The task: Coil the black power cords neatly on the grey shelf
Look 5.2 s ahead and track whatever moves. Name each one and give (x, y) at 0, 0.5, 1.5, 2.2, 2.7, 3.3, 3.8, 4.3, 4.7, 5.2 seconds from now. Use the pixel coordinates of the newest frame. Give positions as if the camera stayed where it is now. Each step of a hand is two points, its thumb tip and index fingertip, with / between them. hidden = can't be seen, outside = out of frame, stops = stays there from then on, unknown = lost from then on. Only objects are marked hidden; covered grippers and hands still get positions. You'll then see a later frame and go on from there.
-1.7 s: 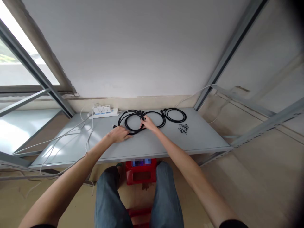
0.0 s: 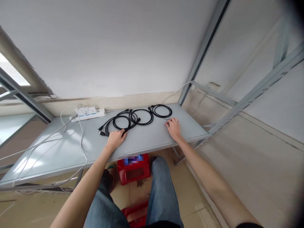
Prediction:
right hand: (167, 123)/(166, 124) (165, 122)/(165, 124) (125, 128)/(123, 129) (124, 127)/(123, 128) (122, 127)/(124, 129) (125, 126)/(125, 130) (124, 127)/(124, 130) (127, 127)/(122, 127) (125, 128)/(122, 128) (128, 124)/(124, 124)

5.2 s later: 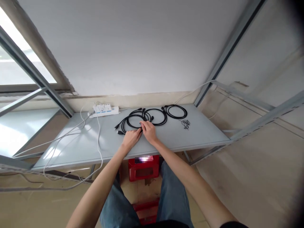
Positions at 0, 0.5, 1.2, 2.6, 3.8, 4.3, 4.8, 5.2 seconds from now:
small black twist tie: (141, 125) hidden hidden (137, 129) stops
left hand: (141, 132)/(140, 132) (140, 133)/(135, 134) (140, 132)/(136, 134) (136, 131)/(135, 132) (136, 130)/(134, 128) stops
right hand: (142, 124)/(138, 123) (142, 123)/(139, 121) (140, 126)/(136, 125) (137, 127)/(137, 129) (136, 128)/(134, 125) stops

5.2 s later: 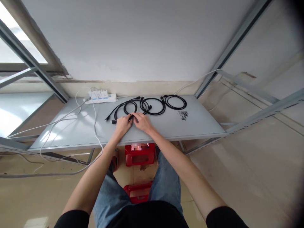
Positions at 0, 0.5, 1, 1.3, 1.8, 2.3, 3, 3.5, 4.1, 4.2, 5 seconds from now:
right hand: (135, 118)/(130, 114) (135, 118)/(129, 113) (137, 117)/(131, 113) (137, 118)/(131, 114) (138, 119)/(130, 113) (138, 118)/(130, 113) (135, 117)/(131, 117) (135, 117)/(132, 117) (138, 115)/(136, 118) stops

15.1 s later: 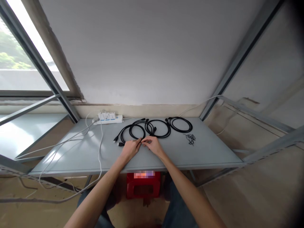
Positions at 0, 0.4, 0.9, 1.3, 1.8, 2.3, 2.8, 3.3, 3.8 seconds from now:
right hand: (142, 142)/(141, 142) (143, 142)/(139, 143) (145, 142)/(139, 142) (148, 143)/(138, 142) (146, 143)/(138, 142) (143, 142)/(140, 142) stops

